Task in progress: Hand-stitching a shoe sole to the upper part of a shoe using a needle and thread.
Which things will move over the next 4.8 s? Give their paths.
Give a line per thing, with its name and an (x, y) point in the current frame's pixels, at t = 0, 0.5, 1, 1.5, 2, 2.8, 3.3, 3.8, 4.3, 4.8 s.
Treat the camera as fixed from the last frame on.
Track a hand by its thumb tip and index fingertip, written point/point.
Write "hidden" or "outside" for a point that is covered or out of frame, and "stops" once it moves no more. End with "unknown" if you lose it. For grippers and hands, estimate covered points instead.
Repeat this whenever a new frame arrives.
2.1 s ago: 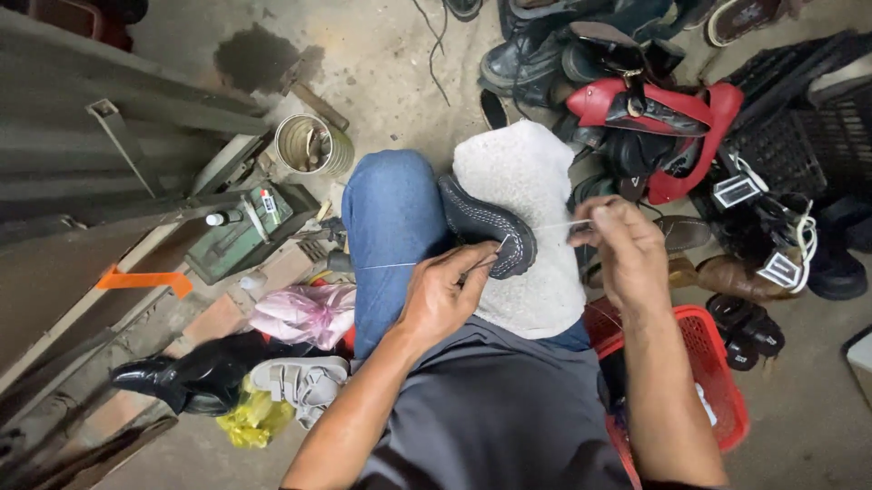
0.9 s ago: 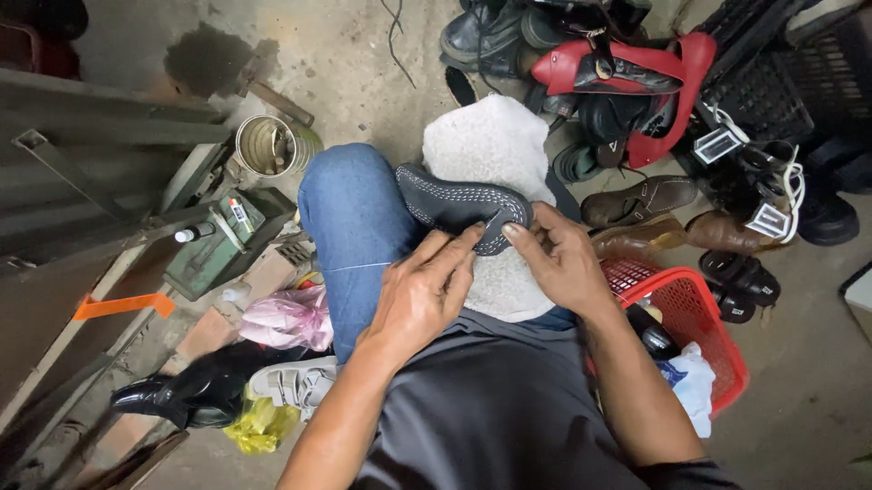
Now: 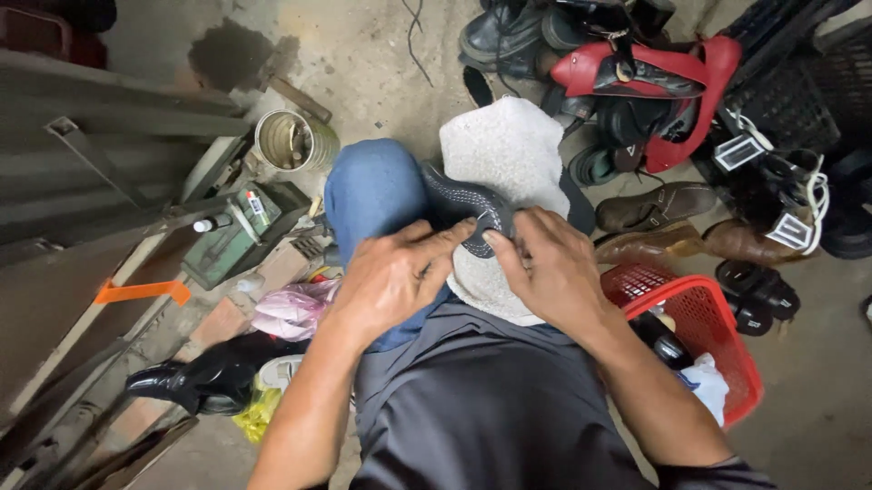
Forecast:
black shoe sole with white stitching: (471, 208) (442, 215) (431, 221) (439, 226) (443, 224) (440, 209) (447, 208) (480, 217) (489, 217) (478, 219)
wooden-handled stitching awl: (456, 238) (406, 228) (389, 235) (405, 234) (349, 254) (363, 261) (409, 252) (434, 239) (452, 243) (442, 255)
white thread: (396, 248) (458, 212) (402, 254) (452, 214) (402, 230) (411, 227) (428, 220) (354, 262) (372, 254) (373, 253)
left hand: (443, 250)/(472, 233) (398, 232)/(429, 218) (390, 241)/(413, 225) (421, 234)/(428, 226) (387, 254)/(348, 268) (389, 240)/(391, 249) (444, 246)/(446, 250) (461, 218)/(465, 208) (470, 242)/(486, 220) (473, 248)/(472, 276)
right hand: (490, 231)/(518, 251) (483, 217)/(478, 216) (456, 222)/(459, 215) (469, 221)/(454, 212) (479, 224)/(472, 202) (521, 238)/(521, 265) (444, 233)/(475, 236) (487, 232)/(513, 251) (497, 233)/(525, 256) (496, 235)/(525, 260)

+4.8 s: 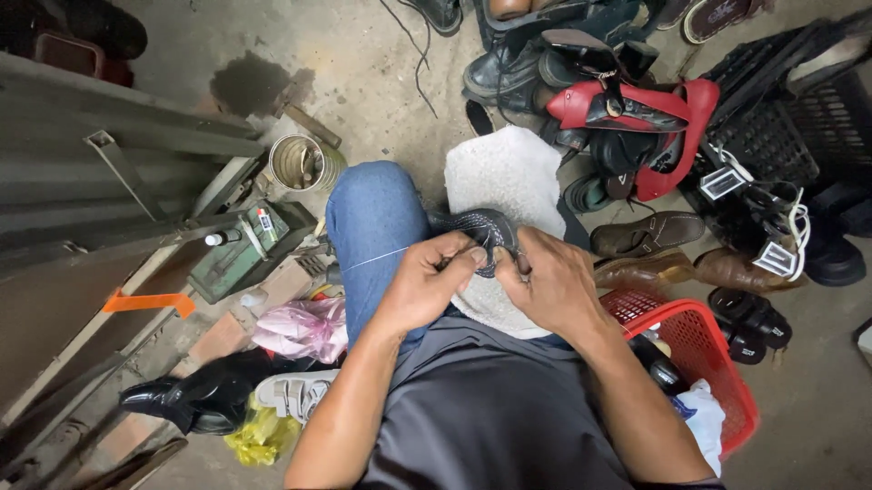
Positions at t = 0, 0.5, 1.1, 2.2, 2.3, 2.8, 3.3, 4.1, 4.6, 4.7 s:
black shoe sole with white stitching: (482, 233) (483, 234) (486, 240) (470, 238) (455, 243) (455, 243) (466, 239) (481, 228) stops
wooden-handled stitching awl: (448, 260) (451, 265) (438, 247) (249, 313) (201, 345) (359, 271) (427, 272) (472, 250) stops
white thread: (384, 255) (386, 255) (461, 235) (366, 264) (358, 273) (440, 231) (401, 250) stops
left hand: (477, 256)/(476, 282) (476, 265)/(480, 263) (462, 239)/(464, 230) (255, 293)/(249, 309) (192, 319)/(193, 332) (388, 258)/(380, 229) (437, 266)/(452, 246) (469, 265)/(486, 245) stops
right hand: (499, 246)/(525, 271) (497, 248)/(527, 271) (496, 253)/(525, 274) (474, 261)/(497, 251) (515, 239)/(514, 241) (461, 233)/(455, 192) (474, 272)/(482, 221) (508, 243)/(529, 263) stops

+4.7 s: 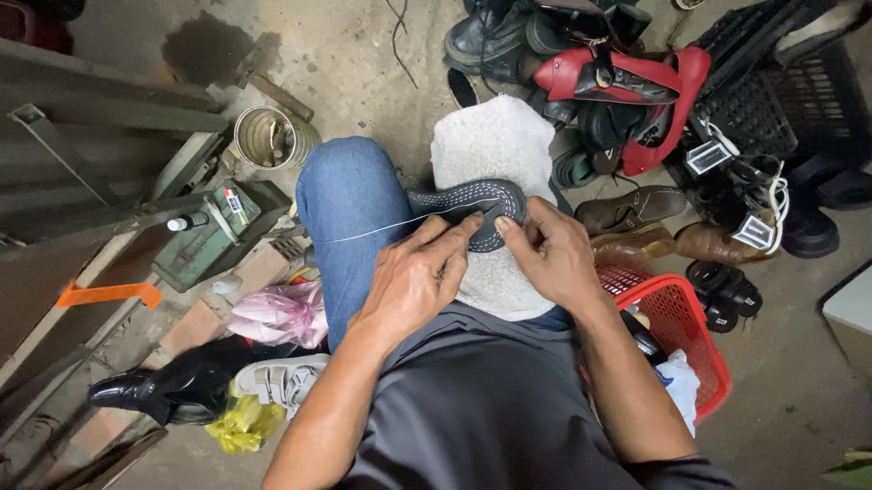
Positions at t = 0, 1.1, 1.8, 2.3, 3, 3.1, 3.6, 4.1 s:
black shoe sole with white stitching: (474, 207) (430, 234) (444, 232) (435, 234) (445, 222) (448, 222) (466, 218) (473, 214)
wooden-handled stitching awl: (467, 233) (389, 237) (385, 239) (360, 260) (406, 266) (416, 268) (436, 228) (279, 289)
white thread: (388, 227) (417, 227) (413, 228) (407, 236) (364, 240) (371, 239) (358, 239) (372, 243)
left hand: (460, 248)/(484, 226) (391, 237)/(414, 229) (425, 241)/(384, 252) (388, 256)/(379, 274) (438, 258)/(437, 250) (441, 263)/(442, 266) (451, 208)/(458, 211) (282, 297)/(281, 322)
right hand: (501, 223)/(523, 241) (461, 239)/(451, 233) (474, 235)/(455, 206) (492, 271)/(480, 274) (448, 248)/(465, 194) (449, 244)/(463, 223) (468, 235)/(483, 239) (499, 212)/(505, 220)

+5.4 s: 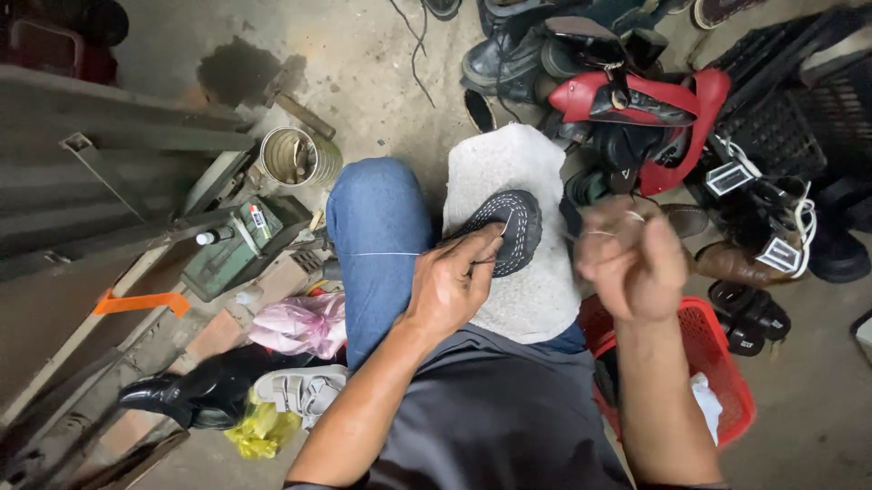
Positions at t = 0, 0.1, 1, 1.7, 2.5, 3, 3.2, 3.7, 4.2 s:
black shoe sole with white stitching: (503, 230) (501, 231) (524, 225) (513, 232) (509, 226) (559, 250) (572, 251) (561, 248) (545, 262)
wooden-handled stitching awl: (476, 261) (474, 263) (505, 229) (487, 232) (439, 224) (501, 239) (519, 239) (504, 241) (490, 243)
white thread: (390, 255) (406, 237) stops
right hand: (663, 217)/(629, 243) (537, 263)/(554, 195) (531, 232)/(527, 241) (514, 243)/(535, 263) (513, 229)/(529, 233) (569, 243)/(573, 251) (581, 245)/(582, 250) (569, 246)/(575, 245) (560, 258)/(573, 260)

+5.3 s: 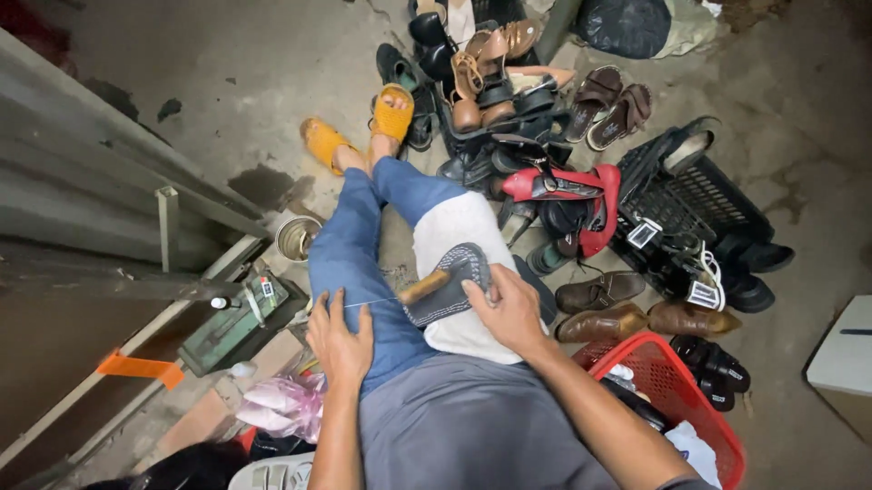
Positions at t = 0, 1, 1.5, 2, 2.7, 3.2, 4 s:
black shoe sole with white stitching: (447, 286) (414, 269) (412, 264) (417, 249) (423, 251) (426, 263) (432, 260)
wooden-handled stitching awl: (425, 286) (384, 270) (377, 255) (390, 238) (398, 239) (400, 243) (359, 284)
white thread: (365, 304) (432, 236) (464, 202) (524, 234) (422, 264) (424, 263) (399, 267)
left hand: (364, 307)/(342, 289) (393, 271)/(396, 262) (381, 258)/(390, 246) (396, 239)/(397, 235) (402, 237)/(409, 241) (407, 235)/(412, 240) (384, 281)/(364, 296)
right hand: (467, 283)/(487, 293) (409, 276)/(430, 273) (481, 167)/(474, 170) (437, 231)/(431, 216) (434, 243)/(420, 237) (433, 247)/(428, 239) (479, 246)/(470, 250)

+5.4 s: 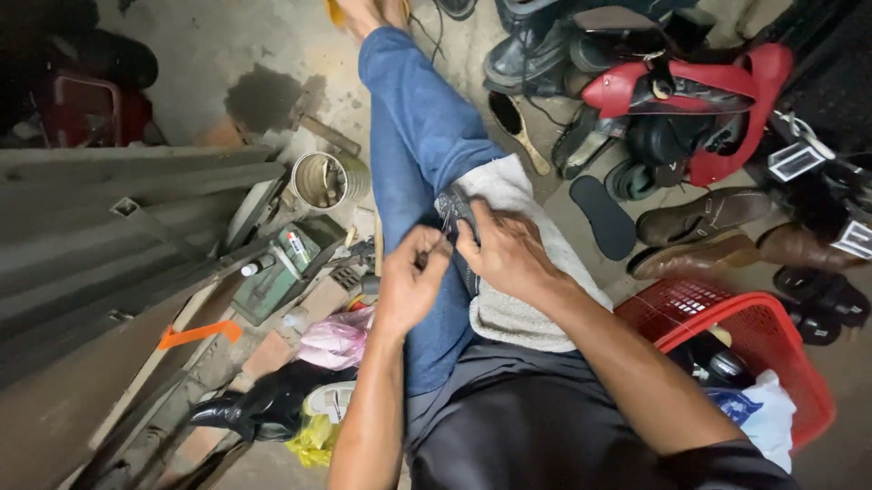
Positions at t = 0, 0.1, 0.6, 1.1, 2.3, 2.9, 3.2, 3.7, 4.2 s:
black shoe sole with white stitching: (458, 229) (459, 229) (463, 234) (462, 233) (439, 246) (454, 224) (462, 225) (460, 225) (450, 228)
wooden-handled stitching awl: (424, 257) (423, 260) (425, 231) (408, 268) (412, 243) (440, 238) (427, 229) (434, 228) (423, 233)
white thread: (447, 234) (445, 227) (445, 216) (438, 232) hidden (377, 239) (437, 214) (437, 214) hidden
left hand: (444, 248)/(449, 253) (445, 248)/(444, 256) (433, 228)/(443, 217) (427, 272)/(429, 270) (422, 238)/(428, 222) (444, 234)/(452, 213) (431, 237)/(436, 218) (439, 238)/(450, 216) (419, 244)/(440, 223)
right hand: (460, 225)/(473, 213) (460, 226)/(472, 212) (462, 224)/(478, 214) (455, 234)/(470, 219) (448, 219)/(450, 208) (461, 242)/(493, 244) (482, 219)/(504, 224) (481, 220)/(497, 222) (465, 228)/(480, 227)

